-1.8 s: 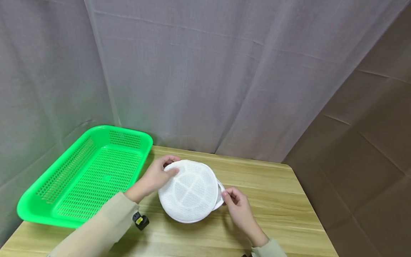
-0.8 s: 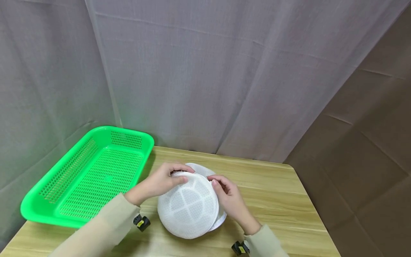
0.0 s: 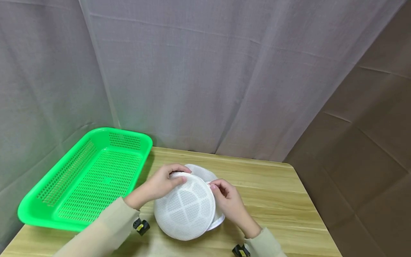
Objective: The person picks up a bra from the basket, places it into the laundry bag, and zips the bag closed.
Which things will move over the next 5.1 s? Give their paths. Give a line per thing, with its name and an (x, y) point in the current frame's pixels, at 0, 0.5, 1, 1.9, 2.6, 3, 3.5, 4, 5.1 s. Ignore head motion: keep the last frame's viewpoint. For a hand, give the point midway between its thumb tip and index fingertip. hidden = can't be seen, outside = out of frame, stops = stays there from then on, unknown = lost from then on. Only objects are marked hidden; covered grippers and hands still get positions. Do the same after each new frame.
white mesh laundry bag: (187, 204) (189, 202) (185, 199) (184, 210) (182, 203) (186, 202) (188, 207) (184, 216) (179, 209)
left hand: (196, 176) (195, 174) (189, 167) (200, 183) (196, 173) (195, 170) (194, 173) (199, 181) (190, 176)
right hand: (217, 186) (219, 184) (223, 185) (217, 187) (221, 189) (227, 184) (222, 184) (217, 188) (217, 192)

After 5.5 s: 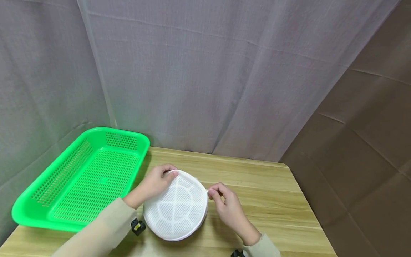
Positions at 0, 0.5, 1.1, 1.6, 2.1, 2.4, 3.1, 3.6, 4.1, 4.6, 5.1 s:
white mesh laundry bag: (176, 205) (182, 195) (183, 199) (181, 206) (179, 205) stops
left hand: (185, 172) (183, 163) (195, 167) (203, 176) (198, 176) (197, 176) (192, 172) (191, 172) (189, 169) (184, 167) (192, 170)
right hand: (216, 191) (224, 184) (220, 184) (217, 186) (214, 188) stops

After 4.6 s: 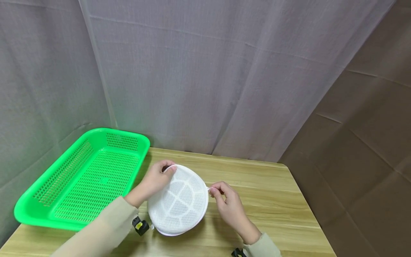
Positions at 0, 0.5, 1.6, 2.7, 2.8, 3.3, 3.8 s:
white mesh laundry bag: (178, 200) (178, 202) (177, 214) (173, 206) (173, 206) (175, 211) (174, 212)
left hand: (183, 167) (192, 169) (199, 181) (187, 171) (186, 172) (199, 178) (200, 183)

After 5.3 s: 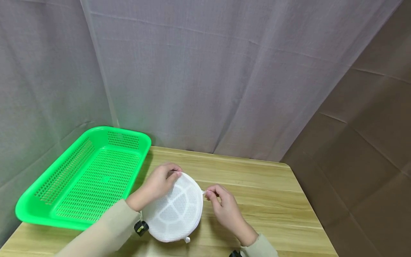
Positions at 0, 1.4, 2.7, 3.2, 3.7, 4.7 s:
left hand: (188, 173) (197, 180) (188, 173) (188, 173) (199, 179) (196, 180)

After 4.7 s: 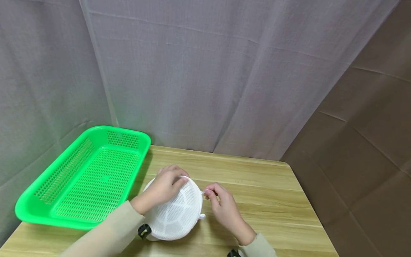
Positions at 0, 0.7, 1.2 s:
left hand: (196, 179) (188, 171) (185, 169)

